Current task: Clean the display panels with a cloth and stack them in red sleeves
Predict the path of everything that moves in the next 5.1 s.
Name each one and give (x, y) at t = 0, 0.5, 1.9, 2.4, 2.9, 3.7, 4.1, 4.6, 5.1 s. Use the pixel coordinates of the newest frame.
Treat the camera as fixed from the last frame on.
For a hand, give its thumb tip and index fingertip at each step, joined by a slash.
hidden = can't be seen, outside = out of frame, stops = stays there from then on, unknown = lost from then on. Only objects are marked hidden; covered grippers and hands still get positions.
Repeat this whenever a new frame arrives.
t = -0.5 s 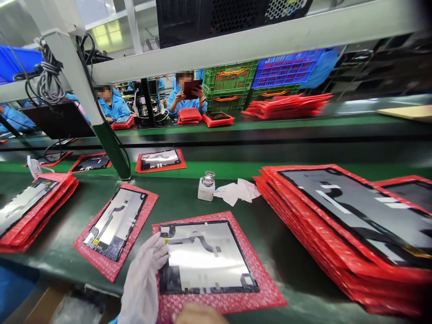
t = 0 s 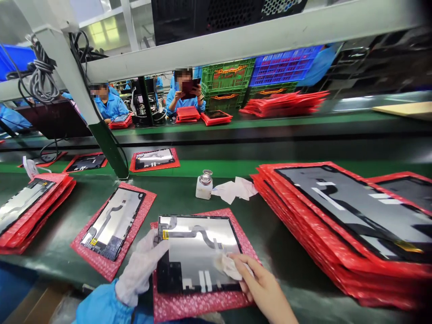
white cleaning cloth: (229, 265) (195, 250) hidden hidden (281, 232) (199, 233) (188, 225) (237, 236) (215, 214)
black and silver display panel: (199, 254) (199, 268) (200, 269) (200, 269) (206, 238) (195, 259) (196, 261) (195, 260) (193, 259)
left hand: (166, 243)/(166, 229) (182, 275)/(183, 243) (180, 276)/(175, 247) (178, 275)/(175, 249) (166, 255)/(170, 243) (180, 286)/(187, 269) (174, 287)/(187, 271) (173, 286)/(182, 265) (175, 276)/(185, 268)
right hand: (234, 260)/(226, 260) (196, 260)/(188, 258) unknown

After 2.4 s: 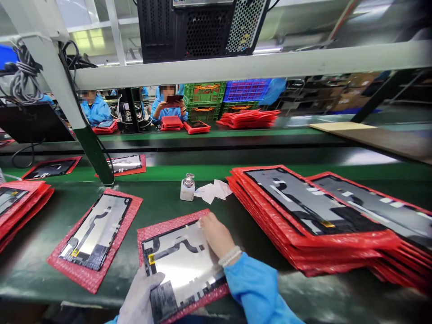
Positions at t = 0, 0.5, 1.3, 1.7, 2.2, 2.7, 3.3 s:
white cleaning cloth: hidden (250, 223) (184, 233) (174, 225) (217, 231) (198, 213) (258, 240)
black and silver display panel: (186, 265) (192, 235) (177, 244) (173, 244) (177, 242) (181, 248) (227, 267)
left hand: (166, 273)/(162, 250) (154, 255)/(158, 243) (167, 285)/(174, 269) (162, 288)/(173, 270) (160, 287)/(169, 265) (162, 276)/(172, 268) (164, 251)/(175, 238)

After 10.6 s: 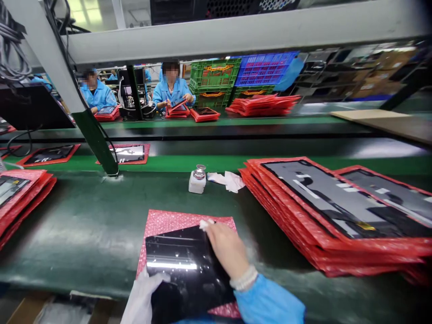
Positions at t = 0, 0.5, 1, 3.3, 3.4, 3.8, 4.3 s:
white cleaning cloth: (205, 225) (234, 248) (263, 251) outside outside outside (307, 276)
black and silver display panel: (189, 272) (191, 271) (198, 267) hidden (368, 199) (373, 198) (310, 196)
red bubble sleeve: (190, 259) (190, 259) (190, 259) hidden (362, 205) (356, 203) (304, 205)
right hand: (199, 232)/(197, 237) (233, 262)/(228, 257) (268, 252)/(258, 248) outside outside outside (320, 272)/(290, 265)

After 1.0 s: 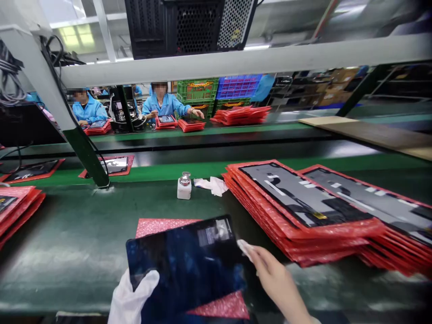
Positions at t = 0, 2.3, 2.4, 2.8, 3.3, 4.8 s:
white cleaning cloth: (244, 248) outside outside (380, 227) (271, 261) (184, 264)
black and silver display panel: (186, 268) hidden (314, 192) (317, 191) (271, 192) hidden
red bubble sleeve: (189, 268) hidden (325, 198) (323, 197) (288, 204) (197, 244)
right hand: (246, 247)/(240, 245) outside outside (392, 223)/(368, 223) (278, 256)/(259, 254) (194, 252)/(188, 259)

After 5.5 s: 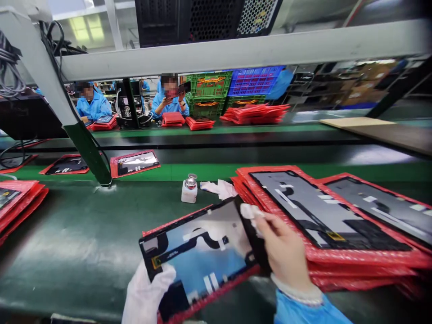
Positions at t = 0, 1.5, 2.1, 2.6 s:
white cleaning cloth: (250, 214) (184, 230) (199, 279) (185, 230)
black and silver display panel: (201, 257) hidden (196, 268) hidden
right hand: (252, 215)/(251, 214) (190, 234)/(188, 240) (214, 280)/(211, 287) (194, 241)/(190, 245)

